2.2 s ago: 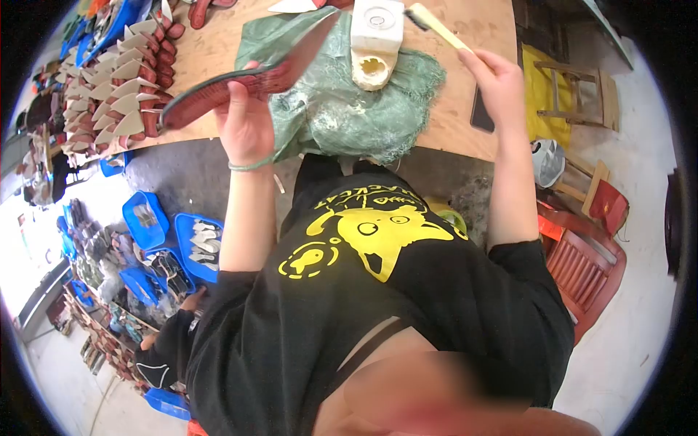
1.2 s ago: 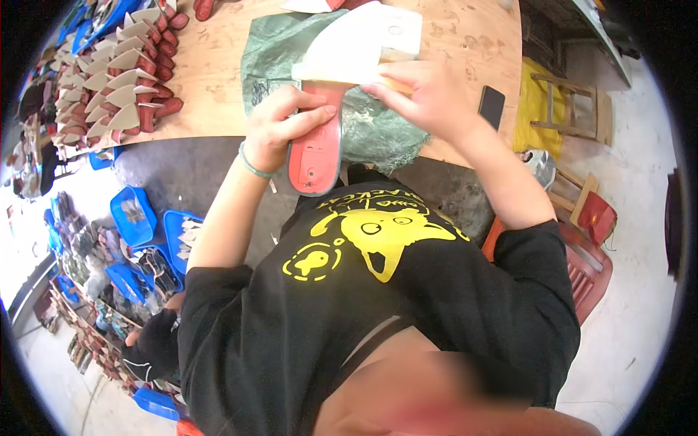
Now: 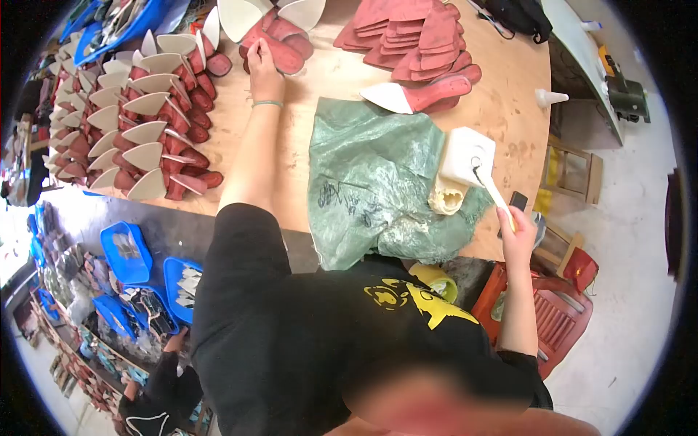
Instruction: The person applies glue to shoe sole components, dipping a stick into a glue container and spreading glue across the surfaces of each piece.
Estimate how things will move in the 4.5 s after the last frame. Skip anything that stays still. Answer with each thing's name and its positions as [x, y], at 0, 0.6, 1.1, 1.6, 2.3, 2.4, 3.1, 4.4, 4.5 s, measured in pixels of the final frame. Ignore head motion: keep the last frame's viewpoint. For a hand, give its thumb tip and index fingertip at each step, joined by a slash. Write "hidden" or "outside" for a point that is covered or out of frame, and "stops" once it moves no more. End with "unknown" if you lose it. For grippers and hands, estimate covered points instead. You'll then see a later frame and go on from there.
yellow-handled glue brush: [494, 196] [495, 190] [510, 222] [521, 222] [520, 214] [494, 235] [470, 220] [475, 246] [483, 228]
red sole with cream toe: [262, 38] [285, 50] stops
red sole with cream toe: [417, 97] [417, 97] [415, 97] [433, 126] [416, 261] [382, 254] [401, 248] [426, 232] [429, 238]
left hand: [270, 63]/[264, 39] [358, 78]/[361, 61] [390, 87]/[386, 72] [429, 158]/[428, 136] [417, 264]/[418, 251] [384, 256]/[383, 243] [403, 261]/[388, 247] [425, 240]/[419, 236] [426, 247]/[424, 243]
right hand: [500, 211]/[502, 211] [501, 206]/[503, 205] [511, 237]/[512, 235] [502, 243]/[504, 242] [493, 239]/[504, 230] [497, 248]/[502, 246] [479, 228]/[482, 228] [485, 259]/[482, 252] [491, 245]/[487, 238]

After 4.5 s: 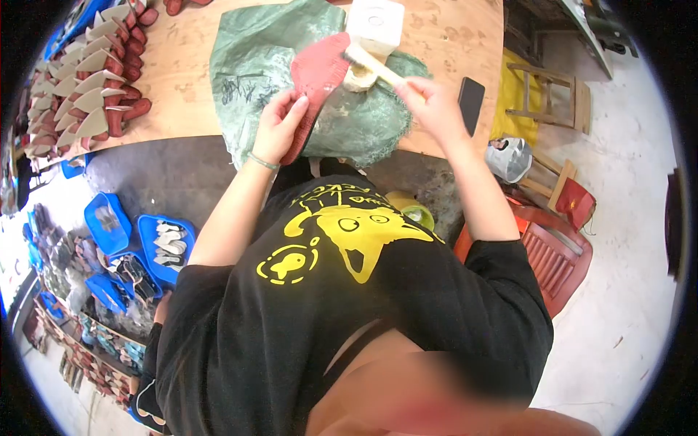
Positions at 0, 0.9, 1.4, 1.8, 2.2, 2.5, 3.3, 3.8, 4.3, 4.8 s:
yellow-handled glue brush: [382, 71] [362, 26] outside [313, 23] outside [387, 37] [372, 40] [396, 64] [414, 70] [379, 20]
red sole with cream toe: [312, 93] [245, 75] [262, 89] [255, 81] [187, 29] outside outside stops
red sole with cream toe: hidden hidden hidden hidden hidden hidden hidden outside outside [304, 47]
left hand: [306, 100]/[308, 100] [249, 99]/[264, 86] [252, 107]/[279, 99] [243, 96]/[274, 92] [185, 40]/[196, 37] outside/[149, 1] outside outside outside [257, 41]/[275, 26]
right hand: [397, 88]/[397, 88] [384, 45]/[385, 46] [352, 21]/[362, 16] [322, 41]/[335, 34] [392, 1]/[400, 6] [395, 49]/[403, 53] [380, 50]/[388, 57] [399, 78]/[404, 83] [419, 84]/[417, 91] [349, 45]/[365, 48]

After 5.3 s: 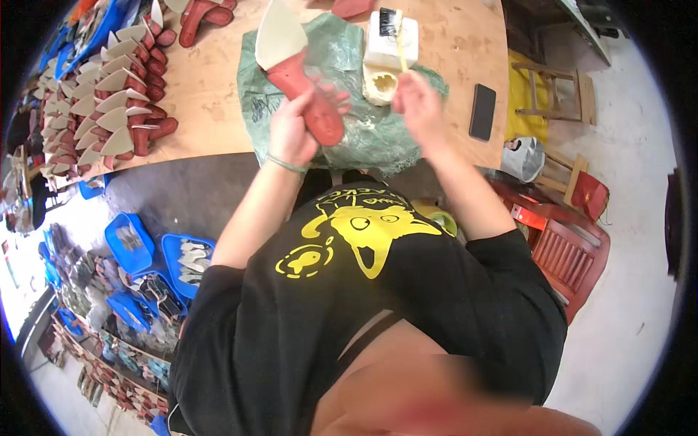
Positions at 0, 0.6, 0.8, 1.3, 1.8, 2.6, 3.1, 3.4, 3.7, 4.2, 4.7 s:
yellow-handled glue brush: [400, 46] [399, 89] [397, 89] [408, 99] [411, 100] [429, 62] [386, 83] [392, 27] [374, 18] [310, 8] [364, 28]
red sole with cream toe: [297, 78] [309, 113] [308, 117] [327, 117] [350, 112] [341, 123] [306, 113] [310, 107] [290, 91] [268, 70] [185, 27]
left hand: [309, 89]/[319, 78] [323, 144]/[307, 124] [323, 146]/[302, 126] [340, 145]/[312, 126] [358, 143]/[337, 123] [337, 154]/[318, 126] [294, 127]/[329, 122] [289, 113]/[335, 118] [270, 98]/[318, 103] [250, 77]/[291, 81] [181, 38]/[189, 35]
right hand: [387, 87]/[391, 87] [406, 96]/[420, 102] [404, 94]/[417, 96] [419, 109]/[424, 109] [424, 109]/[418, 102] [439, 73]/[435, 66] [403, 97]/[401, 91] [377, 51]/[386, 51] [372, 46]/[380, 43] [326, 22]/[336, 22] [365, 36]/[374, 36]

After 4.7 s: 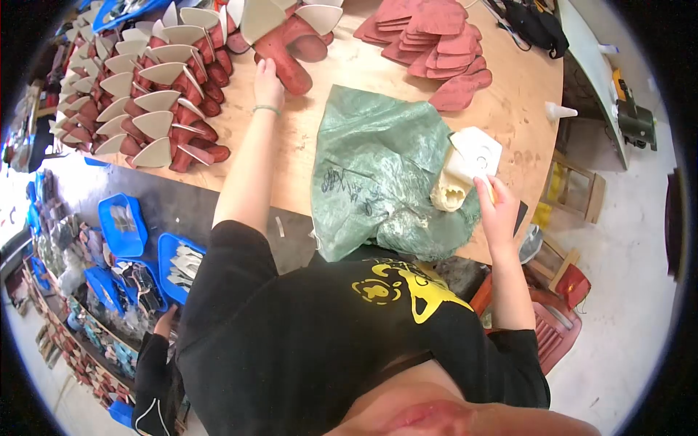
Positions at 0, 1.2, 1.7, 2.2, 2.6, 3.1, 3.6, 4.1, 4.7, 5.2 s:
yellow-handled glue brush: [478, 169] [495, 202] [477, 222] [467, 215] [472, 227] [494, 227] [464, 258] [487, 214] [467, 220] [489, 146]
red sole with cream toe: hidden hidden [415, 130] [419, 207] [414, 208] [441, 226] [431, 210] [405, 224] [373, 272] [375, 266]
left hand: [266, 59]/[274, 58] [474, 8]/outside [383, 108]/[397, 98] [408, 188]/[406, 172] [403, 187]/[405, 178] [409, 199]/[416, 194] [381, 190]/[392, 187] [357, 208]/[366, 202] [359, 255]/[372, 244] [353, 260]/[376, 254]
right hand: [478, 182]/[480, 178] [497, 217]/[496, 216] [484, 231]/[486, 238] [471, 229]/[477, 233] [481, 240]/[483, 238] [497, 246]/[494, 235] [474, 274]/[475, 261] [496, 239]/[494, 226] [482, 246]/[479, 235] [496, 181]/[496, 167]

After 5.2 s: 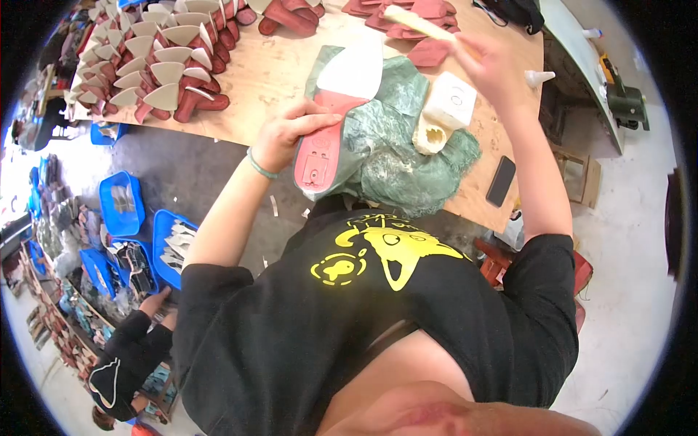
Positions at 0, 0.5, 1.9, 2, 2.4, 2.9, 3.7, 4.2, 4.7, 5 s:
yellow-handled glue brush: [428, 28] [364, 83] [474, 127] [474, 127] [484, 142] [483, 149] [488, 166] [475, 159] [502, 37] [483, 19]
red sole with cream toe: [335, 112] [328, 104] [283, 23] [283, 24] [287, 13] [281, 11] stops
red sole with cream toe: hidden hidden hidden hidden hidden hidden outside outside [411, 22] [410, 64]
red sole with cream toe: hidden hidden hidden hidden hidden hidden outside outside [425, 25] [426, 63]
left hand: [321, 136]/[340, 118] [311, 123]/[332, 106] [264, 32]/[269, 21] [266, 26]/[264, 18] [273, 14]/[265, 8] [285, 19]/[284, 8] [447, 10]/outside outside [395, 12]/[409, 8] [414, 13]/[444, 31]
right hand: [440, 51]/[443, 51] [399, 76]/[412, 77] [479, 138]/[484, 140] [478, 139]/[484, 141] [485, 154]/[491, 155] [485, 160]/[490, 162] [490, 176]/[488, 176] [478, 170]/[477, 169] [460, 54]/[475, 53] [428, 43]/[451, 32]

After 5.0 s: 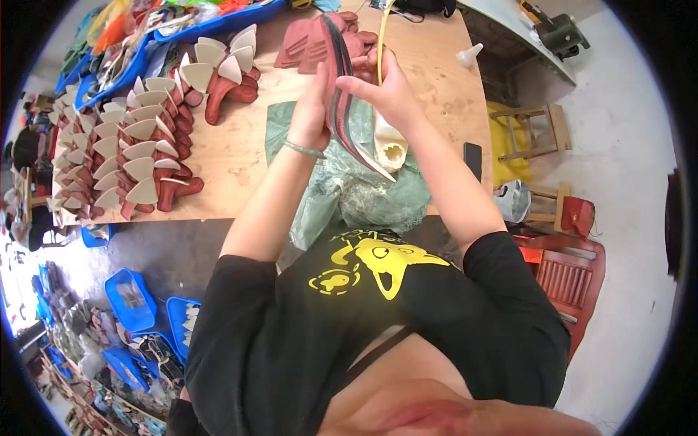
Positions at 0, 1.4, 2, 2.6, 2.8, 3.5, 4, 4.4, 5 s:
yellow-handled glue brush: [382, 35] [418, 22] [428, 54] [429, 164] [418, 160] [403, 154] [413, 160] [412, 165] [420, 160]
red sole with cream toe: [336, 104] [283, 188] [353, 186] [339, 178] [329, 197] [310, 218] [322, 219] [314, 196] [369, 167]
red sole with cream toe: [347, 98] [413, 56] [420, 93] stops
left hand: [322, 58]/[354, 62] [263, 182]/[255, 167] [315, 176]/[322, 170] [298, 190]/[306, 176] [283, 212]/[296, 195] [310, 245]/[308, 235] [337, 232]/[332, 218] [319, 201]/[327, 197] [374, 188]/[370, 184]
right hand: [343, 79]/[361, 59] [402, 45]/[413, 39] [415, 77]/[426, 68] [440, 168]/[442, 171] [429, 166]/[437, 169] [416, 159]/[427, 158] [421, 163]/[433, 162] [427, 173]/[434, 172] [439, 171]/[436, 164]

